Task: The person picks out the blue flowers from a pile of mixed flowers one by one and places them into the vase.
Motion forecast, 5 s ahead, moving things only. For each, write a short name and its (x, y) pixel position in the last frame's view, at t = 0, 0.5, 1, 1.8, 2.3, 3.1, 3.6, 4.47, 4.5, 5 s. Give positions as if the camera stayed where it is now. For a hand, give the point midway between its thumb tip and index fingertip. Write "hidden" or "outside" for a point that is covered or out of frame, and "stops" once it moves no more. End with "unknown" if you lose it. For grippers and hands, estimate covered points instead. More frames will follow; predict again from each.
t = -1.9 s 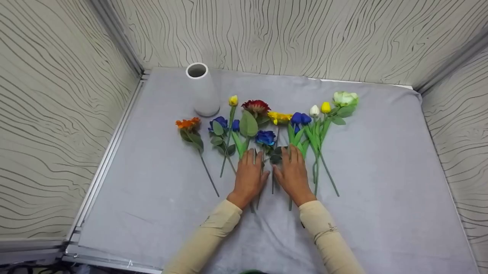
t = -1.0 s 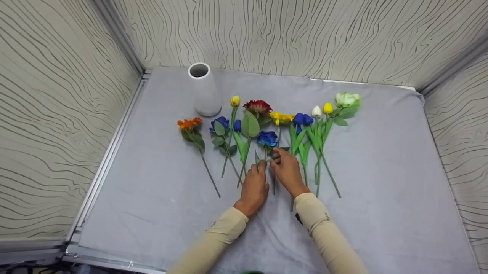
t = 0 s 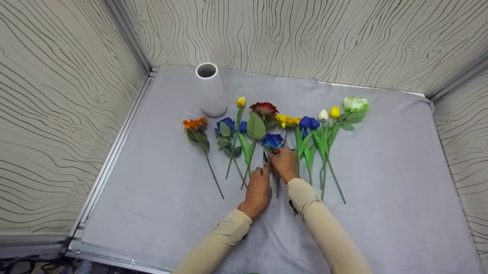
blue rose: (272, 145) (277, 143) (284, 123) (272, 96) (263, 69) (244, 45) (239, 43) (233, 51) (232, 52) (229, 57)
left hand: (275, 180) (275, 179) (270, 163) (255, 145) (227, 119) (214, 102) (213, 96) (213, 89) stops
right hand: (276, 162) (279, 161) (283, 142) (271, 112) (257, 82) (238, 56) (235, 50) (232, 61) (231, 61) (231, 70)

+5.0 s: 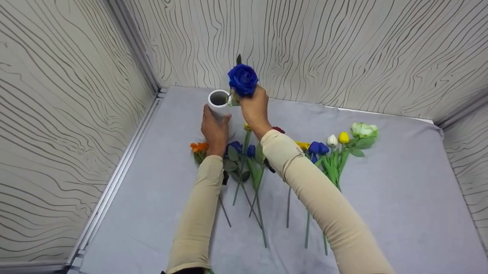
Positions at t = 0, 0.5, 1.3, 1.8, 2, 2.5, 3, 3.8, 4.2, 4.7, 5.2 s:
blue rose: (242, 85) (237, 88) (229, 95) (232, 100) (231, 102) (232, 104) (221, 98) stops
left hand: (224, 116) (227, 116) (228, 120) (227, 118) (226, 119) (226, 122) (221, 121) (224, 133) (236, 158) (247, 178) (247, 177)
right hand: (243, 98) (241, 102) (236, 109) (241, 115) (243, 118) (243, 120) (246, 137) (250, 168) (249, 185) (250, 194) (252, 189)

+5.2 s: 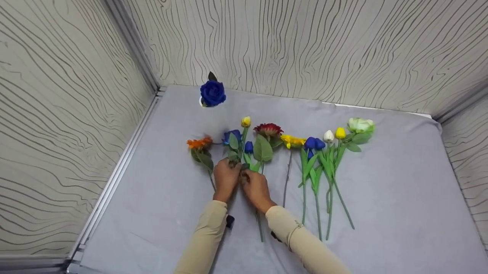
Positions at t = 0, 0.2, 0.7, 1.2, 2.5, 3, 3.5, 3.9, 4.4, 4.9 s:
blue rose: (233, 145) (234, 138) (221, 120) (180, 81) (187, 76) (196, 84) (199, 82) (198, 84) (196, 86) (194, 88)
left hand: (243, 172) (242, 169) (230, 147) (197, 108) (200, 96) (206, 101) (211, 103) (212, 104) (212, 108) (213, 112)
right hand: (248, 184) (245, 179) (237, 178) (239, 155) (223, 115) (224, 111) stops

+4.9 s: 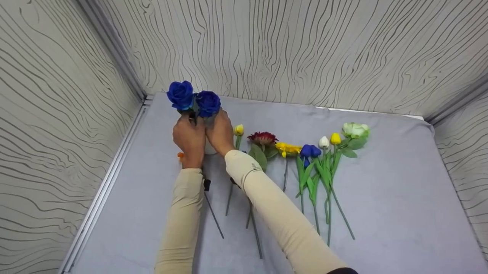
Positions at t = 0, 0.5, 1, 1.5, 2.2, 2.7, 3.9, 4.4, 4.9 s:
blue tulip: (302, 180) (302, 180) (302, 180) (302, 180) (302, 180) (302, 180) (324, 191) (304, 180) (292, 172)
left hand: (203, 124) (200, 129) (209, 144) (239, 171) (284, 221) (308, 239) (301, 220) (286, 171) (283, 166)
right hand: (216, 121) (214, 122) (219, 127) (243, 135) (300, 167) (333, 184) (309, 195) (284, 182) (285, 169)

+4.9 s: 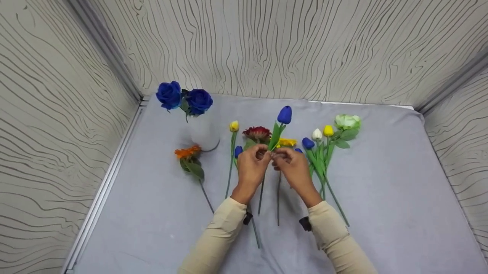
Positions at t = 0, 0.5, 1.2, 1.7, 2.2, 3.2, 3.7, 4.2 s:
blue tulip: (271, 149) (270, 145) (269, 132) (273, 115) (259, 108) (233, 93) (217, 95) (209, 99)
left hand: (276, 157) (277, 155) (250, 151) (214, 147) (204, 131) stops
right hand: (278, 160) (279, 148) (284, 134) (284, 122) (270, 117) (239, 99) (224, 101) (217, 110)

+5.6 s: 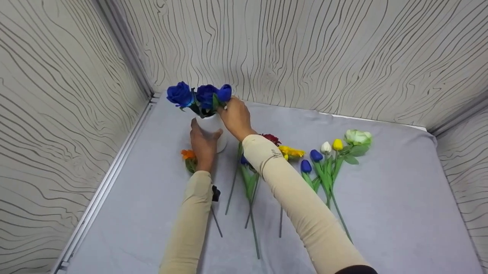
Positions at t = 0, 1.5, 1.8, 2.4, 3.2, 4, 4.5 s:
blue tulip: (250, 191) (250, 191) (250, 191) (250, 191) (252, 190) (254, 186) (268, 189)
left hand: (213, 131) (228, 152) (244, 177) (254, 206) (255, 201) (257, 193) (271, 199)
right hand: (226, 114) (261, 156) (275, 180) (266, 231) (260, 241) (262, 226) (278, 193)

